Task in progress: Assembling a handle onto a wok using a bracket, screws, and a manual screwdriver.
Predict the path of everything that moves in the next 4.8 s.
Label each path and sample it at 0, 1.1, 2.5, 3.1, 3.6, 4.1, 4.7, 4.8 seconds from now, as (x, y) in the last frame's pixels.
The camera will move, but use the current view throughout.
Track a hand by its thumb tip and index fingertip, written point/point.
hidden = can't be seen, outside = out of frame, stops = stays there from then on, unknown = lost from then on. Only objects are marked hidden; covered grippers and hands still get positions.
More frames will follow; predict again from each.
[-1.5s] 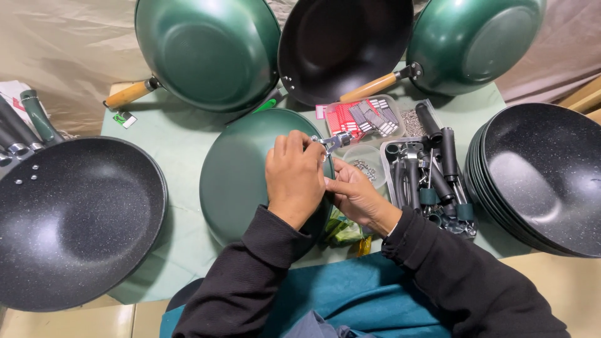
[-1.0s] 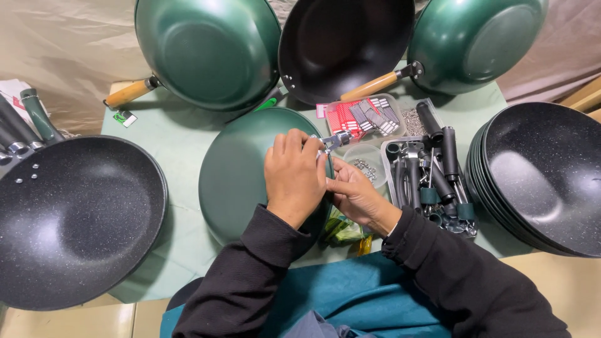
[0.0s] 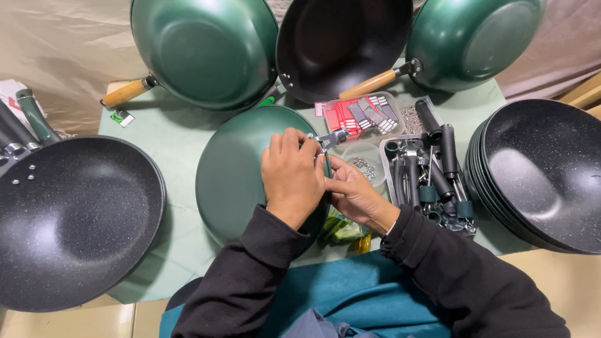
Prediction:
green wok with black speckled interior: (259, 178) (258, 181) (251, 184) (252, 193) (266, 192) (280, 174) (286, 166) (285, 166)
metal handle bracket: (330, 140) (329, 141) (317, 137) (260, 114) (252, 104) (322, 66) (288, 66) (288, 65)
left hand: (319, 158)/(315, 156) (321, 159)/(314, 154) (309, 157)/(302, 156) (248, 139)/(244, 142) (235, 138)/(240, 129) (309, 224)/(267, 136) (235, 178)/(235, 131) (232, 177)/(232, 133)
right hand: (317, 179)/(314, 160) (317, 182)/(314, 161) (307, 192)/(303, 156) (243, 226)/(238, 178) (230, 203)/(229, 162) (277, 134)/(288, 98) (348, 120)/(352, 86) (337, 120)/(339, 87)

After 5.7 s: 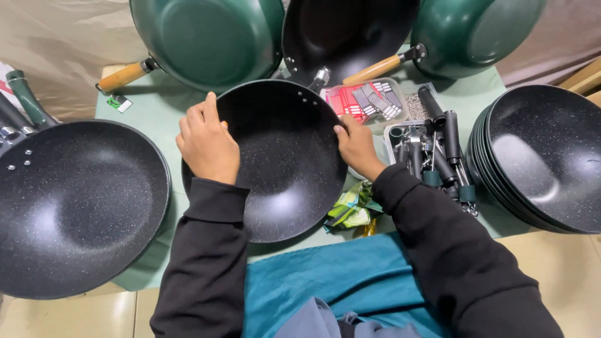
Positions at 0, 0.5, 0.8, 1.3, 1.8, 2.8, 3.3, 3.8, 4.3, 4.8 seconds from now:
green wok with black speckled interior: (266, 161) (269, 162) (272, 162) (273, 166) (273, 166) (273, 166) (273, 168) (274, 172) (279, 187) (277, 187)
metal handle bracket: (320, 80) (337, 107) (344, 122) (348, 127) (348, 127) (348, 127) (349, 130) (351, 139) (359, 163) (358, 158)
yellow-handled screwdriver: (369, 227) (369, 227) (369, 227) (369, 227) (369, 227) (392, 201) (312, 164) (290, 164) (296, 172) (300, 168)
green patterned cloth: (352, 208) (352, 208) (352, 208) (352, 208) (356, 199) (366, 202) (372, 209) stops
left hand: (223, 127)/(210, 97) (275, 149)/(259, 117) (324, 168)/(313, 143) (357, 181)/(359, 169) (381, 226)/(367, 207) (382, 219)/(392, 191) (317, 176)/(318, 163) (283, 179)/(289, 160) (294, 183)/(293, 170) (297, 177)/(293, 167)
right hand: (338, 126)/(337, 124) (342, 153)/(343, 151) (340, 164)/(344, 163) (387, 151)/(388, 157) (387, 200)/(388, 199) (388, 146)/(384, 144) (345, 142)/(360, 106) (341, 160)/(341, 133) (350, 180)/(350, 154) (349, 170)/(351, 153)

